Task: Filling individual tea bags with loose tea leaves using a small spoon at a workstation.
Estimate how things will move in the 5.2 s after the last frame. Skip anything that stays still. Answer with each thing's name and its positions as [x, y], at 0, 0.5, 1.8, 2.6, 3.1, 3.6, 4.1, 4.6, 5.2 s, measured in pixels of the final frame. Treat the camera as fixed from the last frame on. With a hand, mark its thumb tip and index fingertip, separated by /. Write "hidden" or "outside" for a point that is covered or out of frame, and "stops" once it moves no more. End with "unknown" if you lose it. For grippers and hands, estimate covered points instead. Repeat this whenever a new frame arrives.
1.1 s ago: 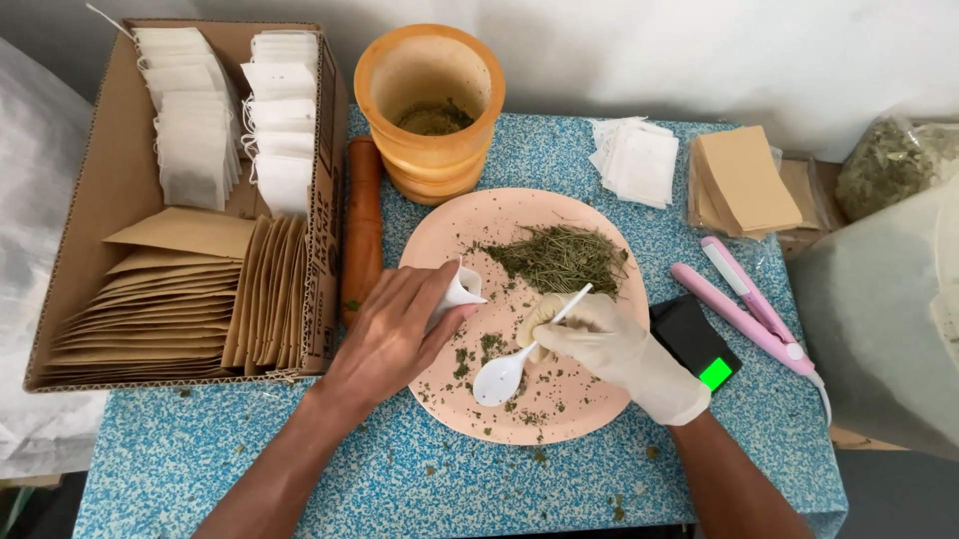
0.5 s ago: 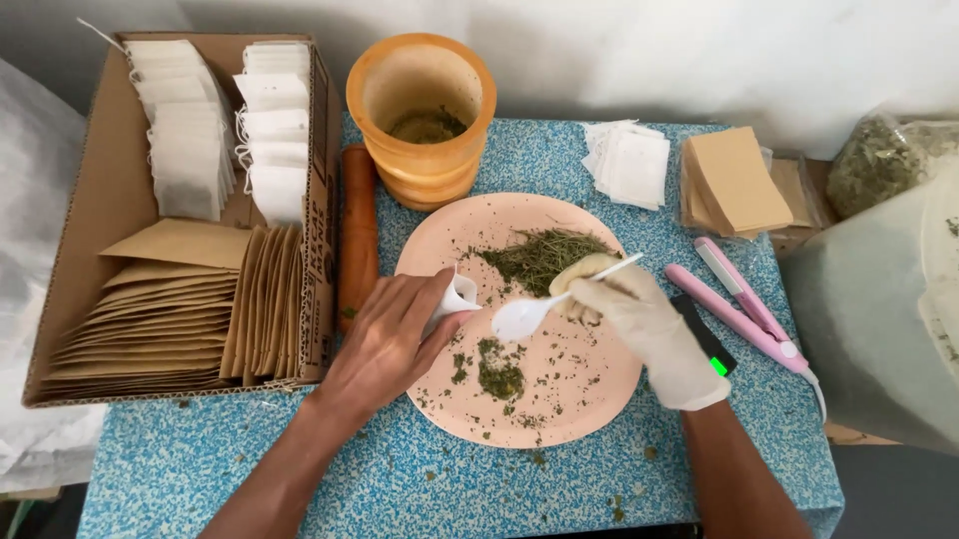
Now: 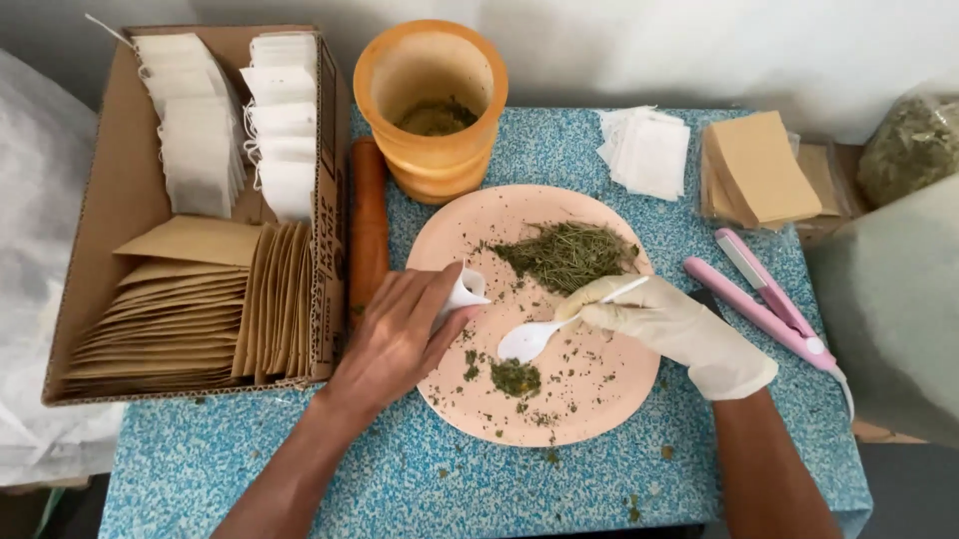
white plastic spoon: [557, 325] [566, 337] [583, 281] [574, 338] [540, 319] [544, 340] [562, 296] [574, 305] [550, 324]
white drawstring tea bag: [465, 292] [466, 315] [479, 315] [484, 306] [460, 301] [462, 298] [461, 296] [471, 321] [486, 363]
left hand: [470, 313]/[463, 270] [475, 331]/[475, 290] [491, 342]/[490, 293] [489, 332]/[480, 284] [479, 316]/[471, 272] [479, 313]/[474, 272] [478, 313]/[473, 273] [481, 329]/[493, 297] [495, 359]/[521, 330]
right hand: [575, 304]/[557, 311] [561, 309]/[560, 325] [615, 256]/[589, 266] [547, 328]/[535, 329] [559, 301]/[540, 308] [549, 324]/[536, 325] [583, 281]/[564, 284] [594, 279]/[576, 288] [560, 301]/[549, 311]

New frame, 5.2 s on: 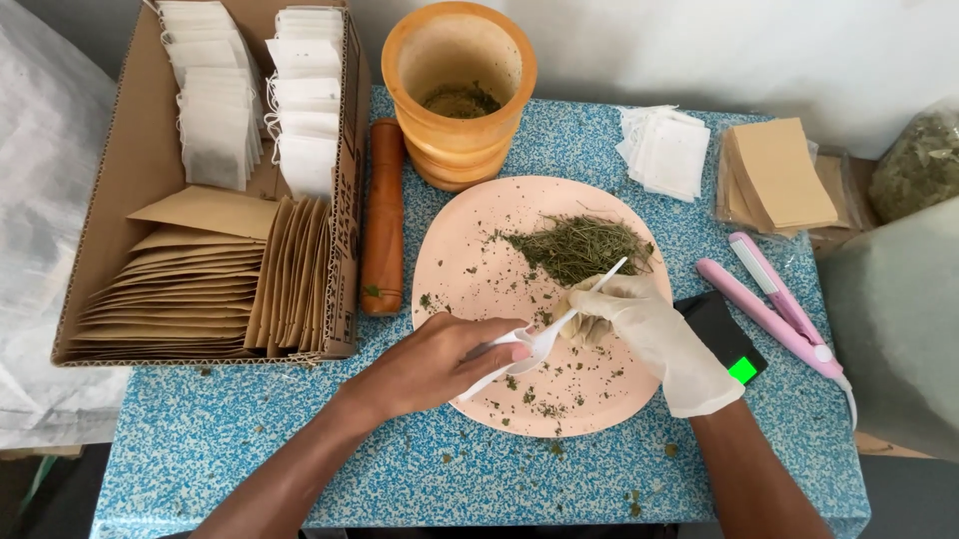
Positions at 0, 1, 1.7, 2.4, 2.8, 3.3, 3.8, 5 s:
white plastic spoon: [560, 322] [567, 318] [560, 298] [571, 308] [533, 311] [558, 306] [589, 314] [597, 317]
white drawstring tea bag: [498, 356] [487, 322] [485, 309] [478, 300] [472, 300] [508, 293] [539, 293] [532, 315]
left hand: [508, 352]/[534, 325] [504, 331]/[519, 299] [509, 334]/[513, 284] [497, 301]/[502, 268] [501, 307]/[504, 277] [478, 290]/[487, 255] [472, 289]/[490, 267] [492, 308]/[492, 253]
right hand: [572, 299]/[560, 308] [583, 295]/[564, 303] [574, 291]/[548, 295] [570, 287]/[562, 295] [519, 323]/[516, 311] [547, 303]/[544, 292] [575, 306]/[574, 295] [567, 329]/[560, 315]

